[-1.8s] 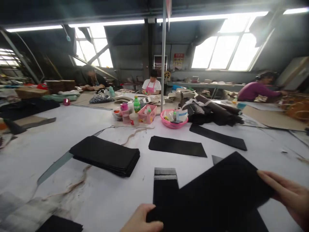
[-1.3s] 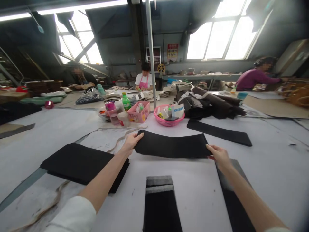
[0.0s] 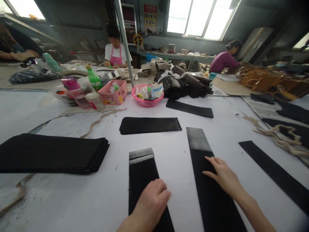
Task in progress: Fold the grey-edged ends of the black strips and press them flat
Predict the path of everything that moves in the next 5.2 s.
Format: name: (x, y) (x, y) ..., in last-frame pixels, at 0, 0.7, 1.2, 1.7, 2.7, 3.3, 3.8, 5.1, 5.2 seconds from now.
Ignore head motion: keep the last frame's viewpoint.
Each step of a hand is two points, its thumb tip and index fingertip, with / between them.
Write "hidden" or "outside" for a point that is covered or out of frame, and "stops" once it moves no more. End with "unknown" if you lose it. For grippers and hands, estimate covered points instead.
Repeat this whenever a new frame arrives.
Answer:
black strip with narrow grey edge: (216, 197) (220, 212) (222, 213) (223, 230) (206, 231) outside outside (151, 212) (151, 211)
left hand: (165, 194)/(168, 198) outside (201, 186)/(201, 173) outside/(222, 213) outside outside (124, 199)/(119, 184) (130, 167)/(128, 173) (130, 167)/(128, 172)
right hand: (206, 169)/(206, 159) (206, 169)/(209, 173) (210, 173)/(213, 175) (218, 203)/(221, 206) (214, 162)/(212, 144) (154, 167)/(154, 164) (148, 172)/(147, 169) (154, 159)/(156, 162) (154, 159)/(156, 162)

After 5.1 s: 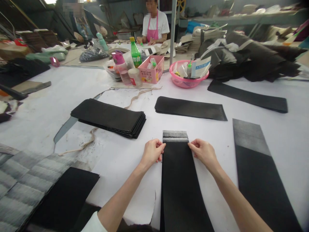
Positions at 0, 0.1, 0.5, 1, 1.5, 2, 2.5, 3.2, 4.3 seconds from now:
left hand: (165, 144)/(163, 149) (165, 144)/(163, 148) (165, 143)/(163, 148) (165, 144)/(163, 147) (165, 143)/(164, 148) (165, 143)/(163, 148) (165, 143)/(164, 148) (165, 143)/(164, 148) (167, 146)/(172, 141)
right hand: (190, 144)/(191, 148) (190, 143)/(191, 147) (190, 143)/(191, 147) (190, 143)/(191, 147) (190, 142)/(191, 148) (189, 142)/(191, 147) (189, 142)/(191, 146) (189, 142)/(191, 147) (188, 144)/(186, 140)

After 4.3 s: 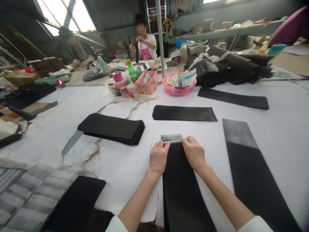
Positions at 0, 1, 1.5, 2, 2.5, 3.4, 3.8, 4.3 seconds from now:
black strip with narrow grey edge: (183, 190) (179, 197) stops
black strip with grey end band: (174, 142) (176, 149) (171, 148) (170, 148) hidden hidden hidden hidden
left hand: (165, 148)/(169, 143) (167, 155)/(170, 152) (167, 150)/(167, 152) (167, 150)/(168, 148) (169, 150)/(168, 152) (169, 153)/(171, 149) stops
right hand: (184, 145)/(181, 141) (185, 159)/(185, 162) (175, 149)/(175, 147) (175, 149)/(175, 148) (176, 149)/(174, 151) (178, 152)/(175, 150) stops

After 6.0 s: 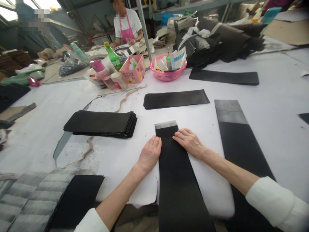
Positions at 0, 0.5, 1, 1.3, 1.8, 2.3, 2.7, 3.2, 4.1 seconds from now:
left hand: (157, 146)/(161, 139) (160, 144)/(162, 140) (167, 145)/(172, 137) (167, 145)/(173, 136) (167, 145)/(174, 136) (167, 145)/(176, 137) (168, 145)/(176, 137) (168, 145)/(177, 137) (157, 147)/(159, 139)
right hand: (176, 139)/(174, 140) (176, 139)/(174, 139) (178, 139)/(175, 139) (178, 139)/(176, 138) (180, 138)/(178, 138) (182, 138)/(180, 137) (184, 139)/(179, 137) (187, 140)/(181, 138) (186, 142)/(175, 135)

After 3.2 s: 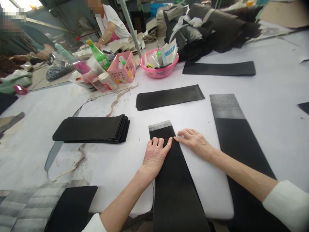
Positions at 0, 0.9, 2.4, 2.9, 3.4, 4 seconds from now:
black strip with narrow grey edge: (176, 184) (169, 187) (156, 193) (183, 204) (196, 130) (166, 93)
left hand: (163, 148)/(171, 138) (151, 150)/(153, 142) (151, 151)/(151, 157) unknown
right hand: (182, 141)/(176, 139) (181, 143)/(169, 137) (175, 146)/(177, 151) (202, 128)/(197, 133) (266, 72)/(253, 74) (201, 90)/(201, 90)

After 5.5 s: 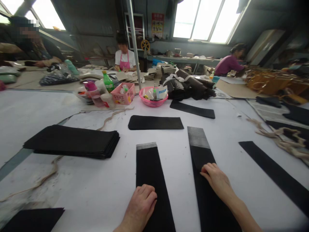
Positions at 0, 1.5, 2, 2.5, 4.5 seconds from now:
black strip with narrow grey edge: (212, 203) (215, 201) (207, 201) (192, 217) outside
left hand: (152, 198)/(156, 201) (212, 208)/(204, 189) (202, 215)/(204, 199) outside/(193, 215) outside
right hand: (203, 172)/(204, 175) (210, 164)/(209, 168) (211, 160)/(207, 157) (206, 164)/(205, 167) (176, 199)/(178, 188)

